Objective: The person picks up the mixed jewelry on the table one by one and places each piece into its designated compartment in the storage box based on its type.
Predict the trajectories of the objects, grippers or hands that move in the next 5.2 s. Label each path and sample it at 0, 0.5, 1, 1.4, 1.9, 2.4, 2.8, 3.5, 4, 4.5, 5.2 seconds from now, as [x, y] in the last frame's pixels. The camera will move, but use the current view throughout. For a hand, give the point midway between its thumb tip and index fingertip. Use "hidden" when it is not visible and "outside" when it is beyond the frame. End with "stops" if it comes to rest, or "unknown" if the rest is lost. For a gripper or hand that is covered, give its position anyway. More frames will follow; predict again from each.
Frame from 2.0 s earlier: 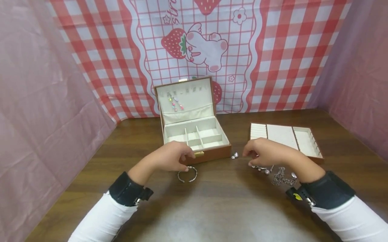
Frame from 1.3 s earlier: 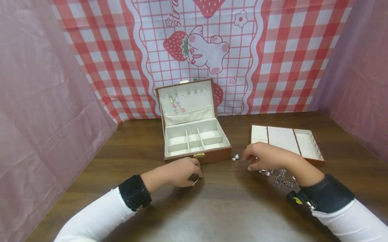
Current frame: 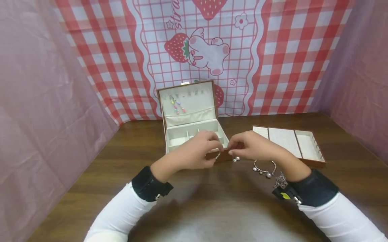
silver patterned bangle: [216, 155] [220, 133] [220, 129] [217, 132] [215, 134] [206, 123] [200, 115] [185, 122] [180, 132] [178, 135] [181, 137]
left hand: [221, 155] [228, 134] [221, 123] [215, 125] [212, 128] [203, 118] [197, 110] [185, 116] [180, 127] [182, 133] [183, 133]
right hand: [232, 152] [227, 131] [230, 130] [229, 131] [227, 133] [229, 129] [228, 135] stops

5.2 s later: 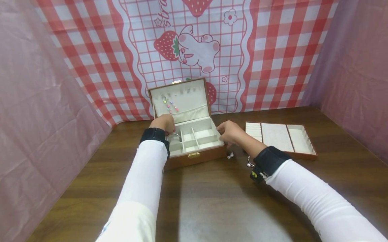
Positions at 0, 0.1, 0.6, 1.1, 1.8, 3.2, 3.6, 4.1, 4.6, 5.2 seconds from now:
left hand: [176, 132] [176, 132] [175, 130] [183, 123] [186, 131] [218, 160] [222, 166] stops
right hand: [223, 134] [223, 134] [222, 134] [221, 134] [236, 143] [257, 151] [267, 161] [268, 168] [268, 167] [267, 161]

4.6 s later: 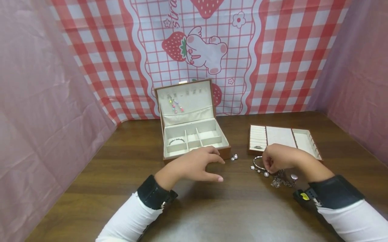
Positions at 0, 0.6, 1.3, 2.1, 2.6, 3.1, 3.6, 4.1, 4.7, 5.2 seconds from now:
bright silver open bangle: [263, 163] [263, 159] [248, 150] [227, 154] stops
left hand: [226, 171] [226, 169] [225, 161] [223, 148] [221, 148] [221, 146] [223, 149] [223, 147] [188, 125] [169, 129]
right hand: [273, 170] [272, 164] [258, 161] [238, 166] [236, 165] [237, 143] [236, 150] stops

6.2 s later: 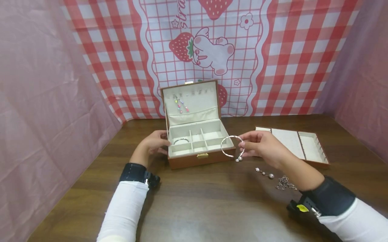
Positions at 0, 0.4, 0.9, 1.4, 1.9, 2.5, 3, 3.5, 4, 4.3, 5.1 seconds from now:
bright silver open bangle: [233, 147] [225, 129] [214, 120] [209, 123] [211, 131] [213, 135] stops
right hand: [242, 142] [234, 125] [223, 116] [219, 116] [222, 123] [222, 125] [224, 122] [227, 123] [241, 131] [254, 143] [260, 160]

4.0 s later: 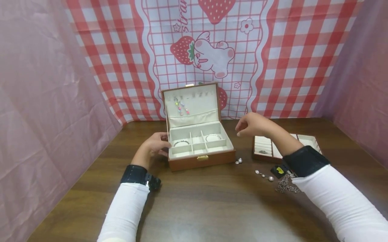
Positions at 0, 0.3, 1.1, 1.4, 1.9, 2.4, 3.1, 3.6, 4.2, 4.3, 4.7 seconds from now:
large pearl stud earring: [271, 179] [271, 179] [271, 179] [271, 179] [271, 179] [270, 177] [273, 169] [282, 153] [279, 148] stops
left hand: [176, 140] [176, 140] [176, 140] [176, 140] [175, 129] [204, 135] [232, 144] [259, 146] [264, 152] stops
right hand: [241, 133] [254, 145] [260, 162] [265, 166] [271, 175] [271, 177] [277, 167] [284, 155] [282, 150] stops

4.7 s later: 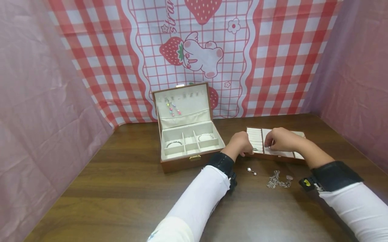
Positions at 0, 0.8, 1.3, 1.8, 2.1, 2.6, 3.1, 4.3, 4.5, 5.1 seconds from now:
large pearl stud earring: [232, 158] [232, 158] [232, 158] [232, 158] [232, 158] [233, 157] [247, 150] [272, 148] stops
left hand: [252, 150] [252, 149] [249, 144] [241, 129] [239, 129] [240, 130] [246, 135] [250, 150] stops
right hand: [270, 148] [269, 151] [259, 153] [240, 156] [236, 160] [236, 158] [250, 149] [275, 149] stops

